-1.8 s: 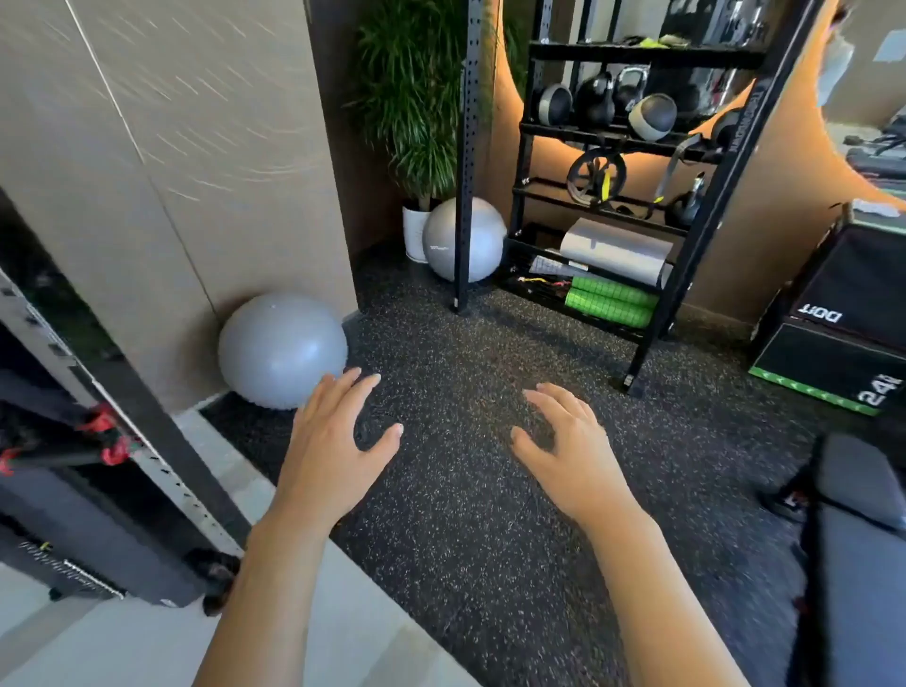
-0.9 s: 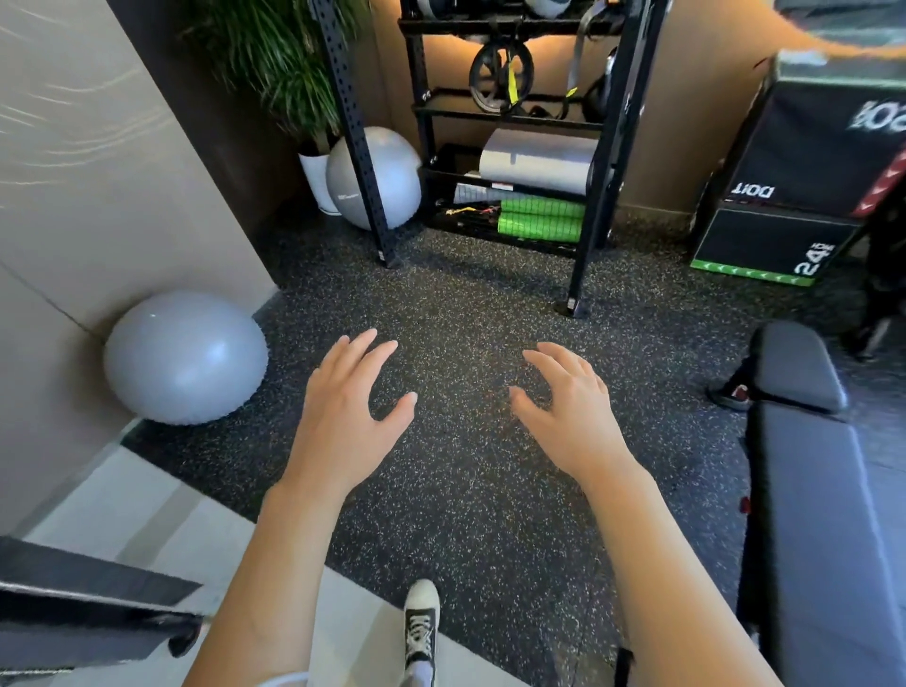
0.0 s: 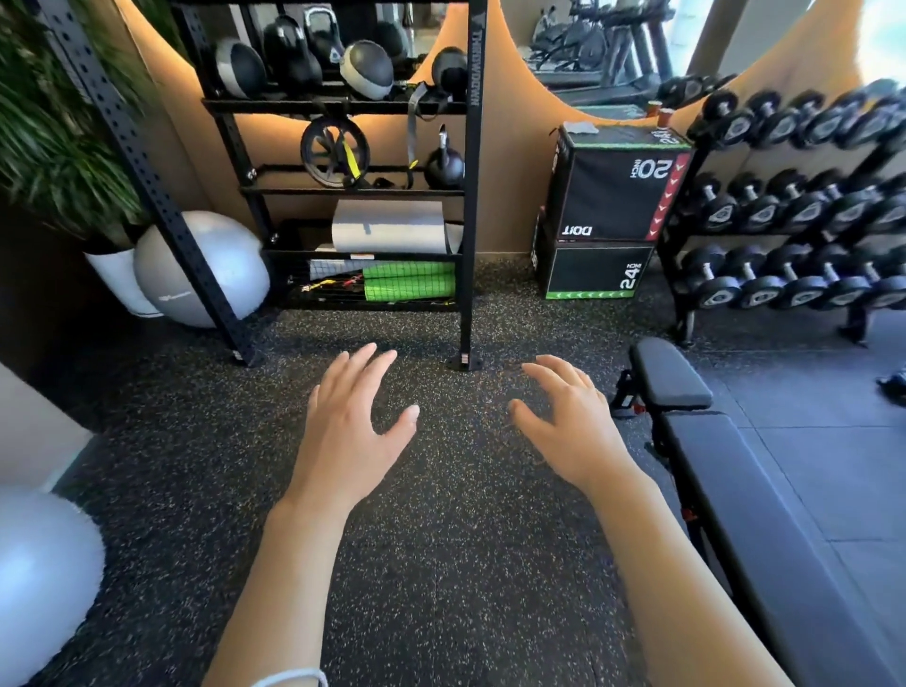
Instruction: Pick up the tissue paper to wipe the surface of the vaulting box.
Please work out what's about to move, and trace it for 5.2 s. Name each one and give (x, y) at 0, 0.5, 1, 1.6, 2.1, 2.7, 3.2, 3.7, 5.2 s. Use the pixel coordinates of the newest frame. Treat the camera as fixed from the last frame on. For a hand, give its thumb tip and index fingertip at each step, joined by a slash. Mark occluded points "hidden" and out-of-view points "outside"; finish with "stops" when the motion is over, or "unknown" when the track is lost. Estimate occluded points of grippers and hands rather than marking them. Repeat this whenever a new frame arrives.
left hand: (414, 403)/(390, 347) (476, 313)/(458, 272) (559, 240)/(544, 208) (571, 205)/(563, 181) (531, 150)/(526, 131) (539, 142)/(534, 127) (591, 123)/(586, 109) (612, 121)/(608, 110) (575, 91)/(570, 83)
right hand: (514, 398)/(526, 361) (557, 319)/(569, 295) (612, 248)/(624, 229) (616, 220)/(630, 210) (573, 161)/(587, 153) (581, 151)/(594, 144) (623, 131)/(634, 124) (644, 132)/(655, 127) (604, 101)/(611, 96)

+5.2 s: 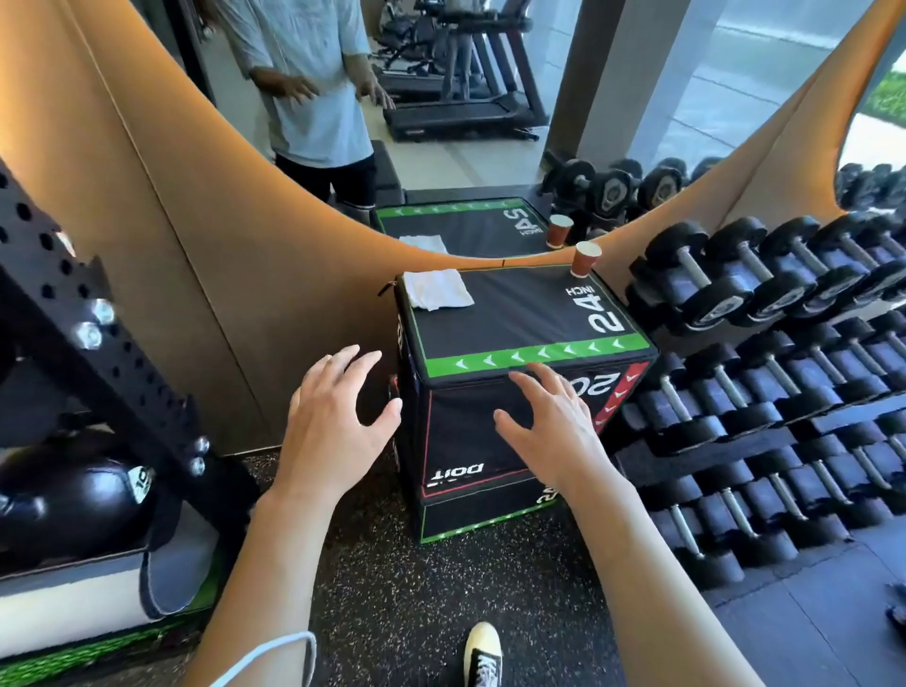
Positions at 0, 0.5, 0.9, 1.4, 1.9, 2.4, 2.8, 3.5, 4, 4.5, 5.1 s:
white tissue paper: (437, 289) (437, 289) (437, 289) (437, 289) (437, 289) (433, 285) (455, 302) (507, 329) (496, 343) (489, 344) (482, 347)
left hand: (394, 397)/(377, 351) (453, 314)/(436, 282) (450, 294)/(435, 266) (418, 268)/(407, 248) (403, 275)/(396, 259) (424, 295)/(419, 283) (448, 319)/(443, 305) (481, 354)/(488, 341) (465, 357)/(479, 344) (465, 348)/(474, 331) (462, 354)/(468, 334)
right hand: (497, 408)/(514, 369) (518, 325)/(524, 300) (504, 308)/(508, 288) (454, 284)/(461, 270) (429, 281)/(435, 271) (437, 294)/(434, 290) (461, 314)/(455, 309) (501, 346)/(501, 332) (491, 356)/(486, 328) (488, 337)/(497, 336) (483, 347)/(488, 331)

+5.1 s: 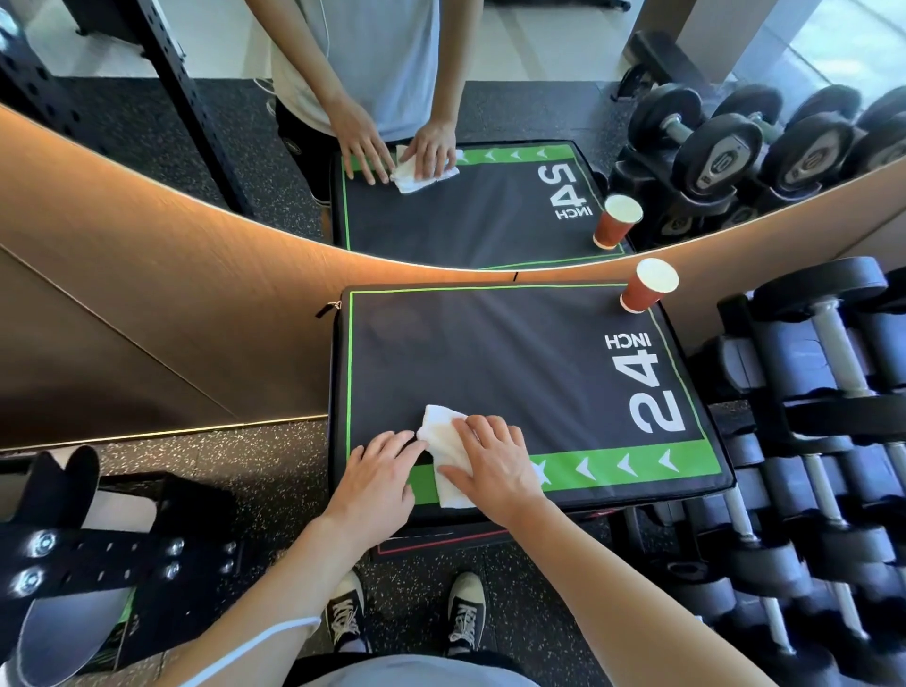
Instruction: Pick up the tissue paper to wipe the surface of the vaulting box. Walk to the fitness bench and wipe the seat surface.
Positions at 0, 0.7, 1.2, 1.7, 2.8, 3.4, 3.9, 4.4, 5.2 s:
white tissue paper: (447, 449) (480, 432) (529, 423) (571, 468) outside hidden hidden hidden hidden
left hand: (405, 480)/(424, 436) (416, 459)/(429, 422) (464, 441)/(475, 406) (484, 447)/(503, 414) outside unknown
right hand: (443, 465)/(461, 425) (482, 427)/(501, 433) (537, 420)/(555, 429) (578, 466)/(595, 488) outside unknown

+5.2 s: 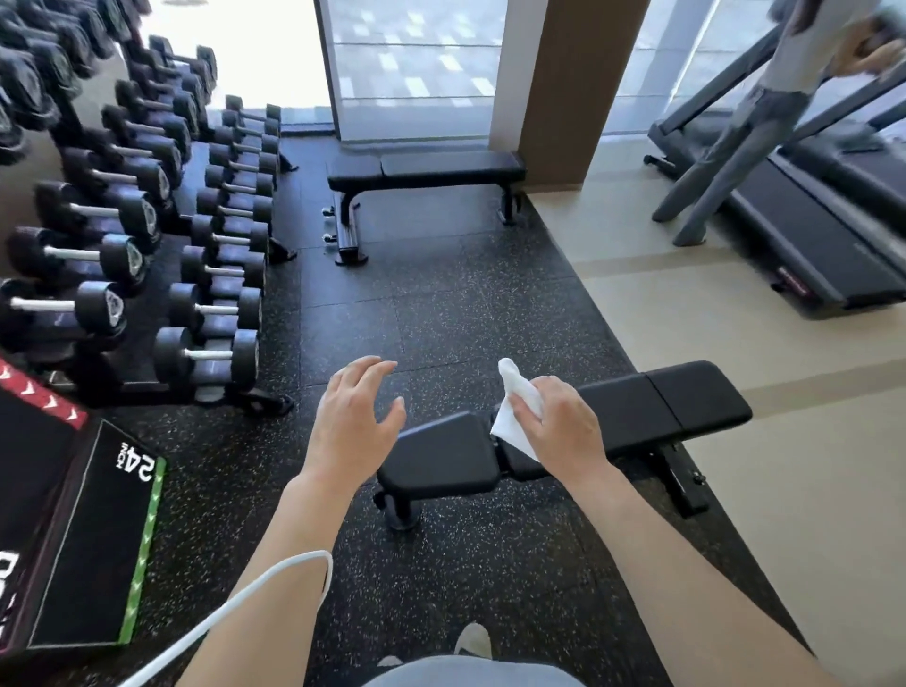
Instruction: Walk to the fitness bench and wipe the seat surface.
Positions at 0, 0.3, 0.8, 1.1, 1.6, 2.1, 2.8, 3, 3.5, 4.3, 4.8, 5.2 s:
white tissue paper: (517, 405) (516, 413) (533, 364) (555, 369) (483, 385) (426, 443) (406, 438) (407, 439) (386, 456) (389, 473) (392, 471) (388, 444)
left hand: (398, 399)/(390, 364) (404, 417)/(398, 380) (438, 380)/(425, 346) (464, 400)/(449, 367) (409, 399)/(397, 369) (375, 453)/(363, 432) (384, 460)/(376, 444) (381, 461)/(374, 446) (375, 470)/(373, 460) (376, 474)/(376, 463) (383, 474)/(378, 455) (384, 475)/(377, 455)
right hand: (516, 393)/(529, 401) (514, 402)/(531, 410) (532, 354)/(545, 360) (554, 360)/(562, 365) (483, 378)/(492, 379) (422, 440)/(424, 435) (403, 438)/(403, 430) (403, 439)/(406, 433) (386, 461)/(394, 457) (391, 477)/(399, 472) (394, 474)/(400, 470) (384, 444)/(389, 440)

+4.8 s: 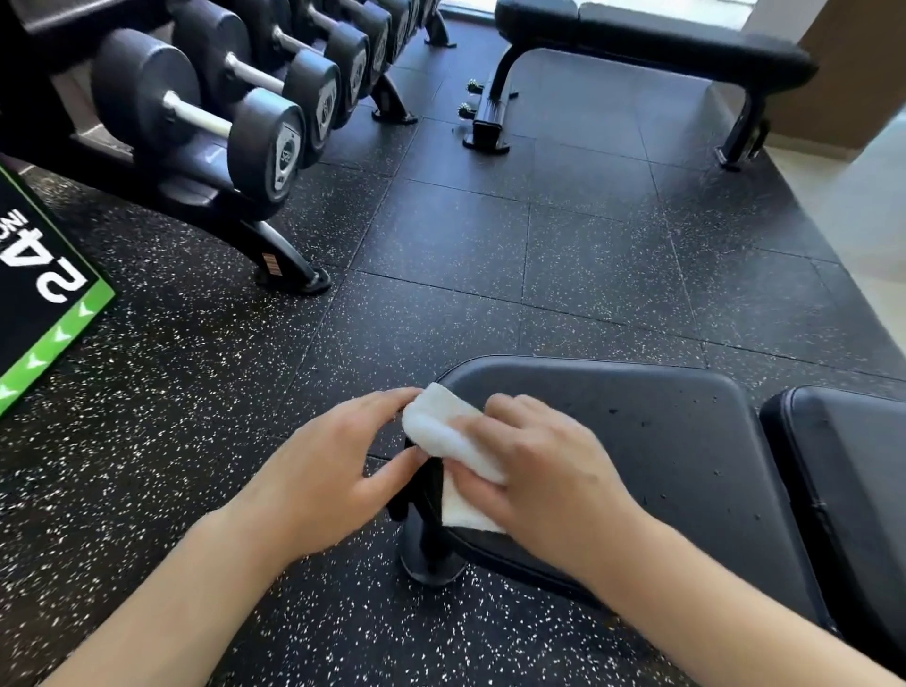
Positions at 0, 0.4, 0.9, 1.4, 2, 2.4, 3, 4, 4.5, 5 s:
white tissue paper: (454, 448) (467, 365) (428, 400) (503, 379) (533, 366) (584, 358) (591, 412) (623, 366) (685, 366) (654, 360)
left hand: (423, 445)/(426, 385) (425, 449)/(424, 385) (419, 498)/(427, 406) (420, 501)/(419, 382) (487, 443)/(491, 389) (476, 439)/(492, 391) (455, 435)/(486, 396) (503, 435)/(512, 392) (542, 456)/(552, 416) (536, 451)/(555, 425)
right hand: (456, 460)/(478, 455) (457, 360)/(475, 357) (423, 415)/(452, 419) (503, 384)/(529, 389) (530, 367)/(551, 375) (586, 351)/(601, 358) (596, 417)/(615, 415) (622, 359)/(631, 361) (689, 357)/(693, 359) (657, 353)/(663, 351)

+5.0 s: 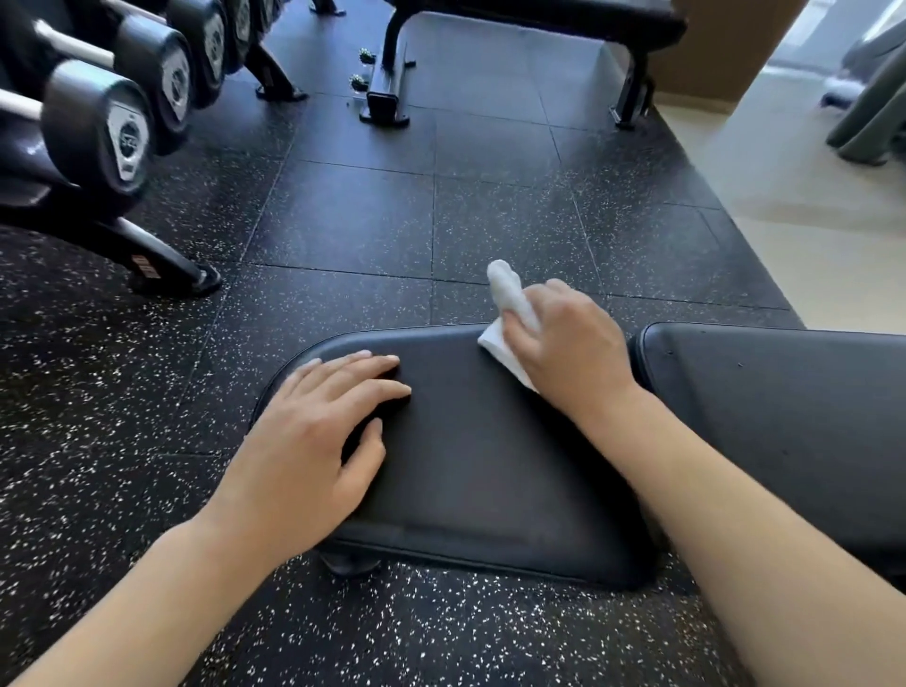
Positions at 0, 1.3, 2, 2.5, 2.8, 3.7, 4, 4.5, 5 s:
white tissue paper: (510, 316) (415, 459) (515, 389) (469, 398) (563, 310) (573, 309) (451, 355) (405, 379) (350, 426)
left hand: (379, 425)/(406, 395) (355, 413)/(374, 395) (424, 403)/(443, 378) (432, 400)/(442, 371) (432, 399)/(444, 374) (429, 411)/(441, 387) (376, 397)/(396, 377) (340, 405)/(364, 372) (304, 411)/(336, 359)
right hand: (509, 308)/(520, 306) (424, 467)/(448, 463) (518, 392)/(532, 391) (478, 407)/(490, 393) (573, 303)/(564, 281) (576, 301)/(579, 277) (459, 365)/(467, 351) (417, 387)/(431, 378) (364, 438)/(385, 423)

